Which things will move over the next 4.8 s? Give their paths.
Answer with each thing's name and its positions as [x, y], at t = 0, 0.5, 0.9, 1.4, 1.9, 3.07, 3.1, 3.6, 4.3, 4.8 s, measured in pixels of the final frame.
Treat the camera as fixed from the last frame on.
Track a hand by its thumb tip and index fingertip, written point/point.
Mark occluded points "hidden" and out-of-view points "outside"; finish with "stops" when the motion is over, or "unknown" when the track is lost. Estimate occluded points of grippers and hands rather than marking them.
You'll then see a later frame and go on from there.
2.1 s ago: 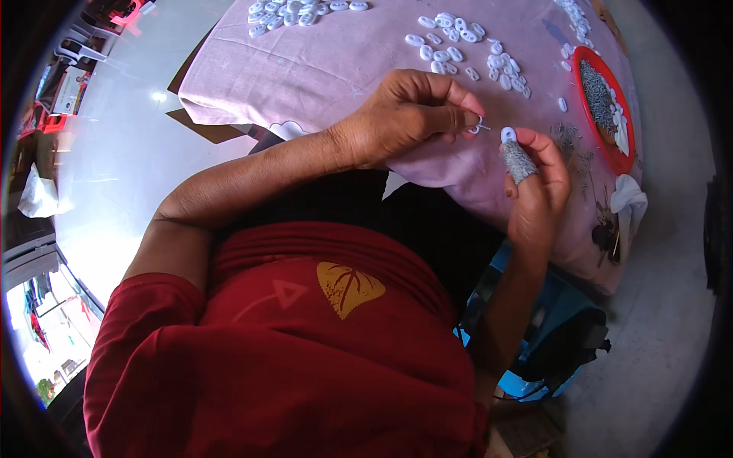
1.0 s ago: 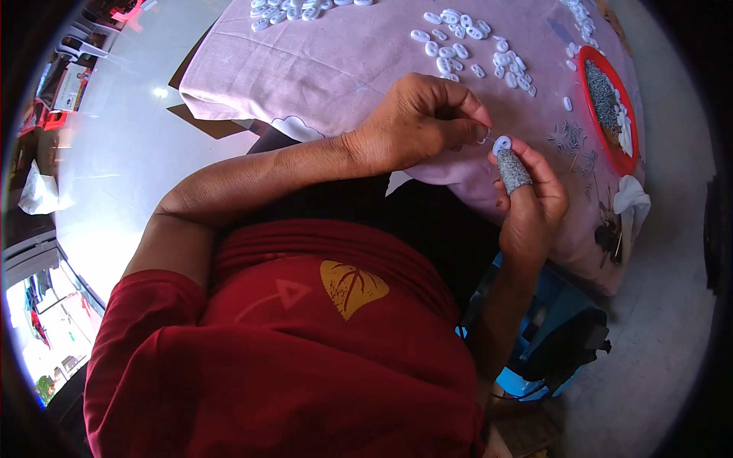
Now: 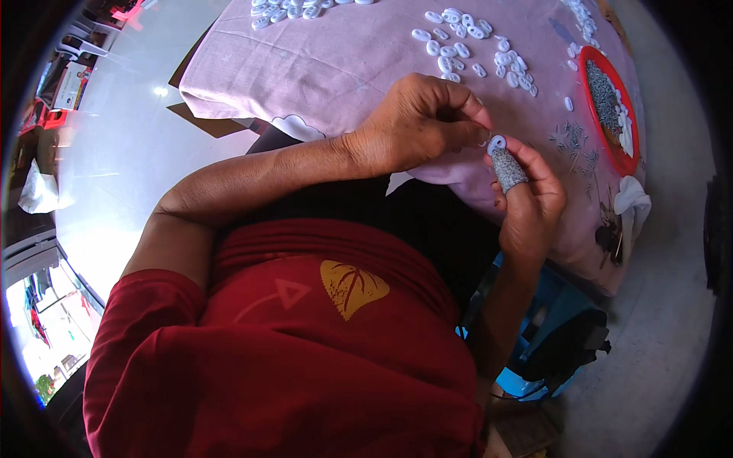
left hand: [480, 137]/[488, 132] [482, 133]/[495, 129] [484, 137]/[491, 134] [490, 130]/[493, 129] [493, 135]/[492, 139] [495, 151]/[494, 158] [494, 150]/[493, 157] [490, 150]/[487, 158] [489, 147]/[483, 158] [487, 143]/[491, 151]
right hand: [504, 163]/[502, 138] [507, 162]/[506, 136] [505, 161]/[505, 136] [489, 156]/[505, 128] [485, 159]/[505, 133] [486, 166]/[504, 134] [486, 166]/[504, 133] [496, 168]/[503, 137] stops

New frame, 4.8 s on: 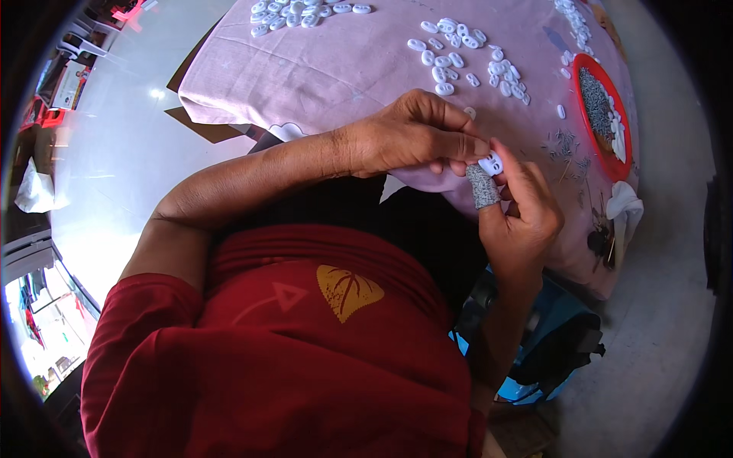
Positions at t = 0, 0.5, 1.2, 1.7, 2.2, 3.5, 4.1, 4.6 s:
left hand: [480, 153]/[483, 161] [344, 7]/[343, 2] [451, 94]/[467, 82] [455, 75]/[455, 61] [470, 53]/[467, 44] [488, 150]/[493, 148] stops
right hand: [484, 176]/[496, 145] [549, 193]/[550, 176] [524, 164]/[529, 153] [516, 165]/[521, 155] [521, 166]/[524, 155] [495, 176]/[500, 168] [493, 178]/[498, 170] [504, 179]/[504, 170]

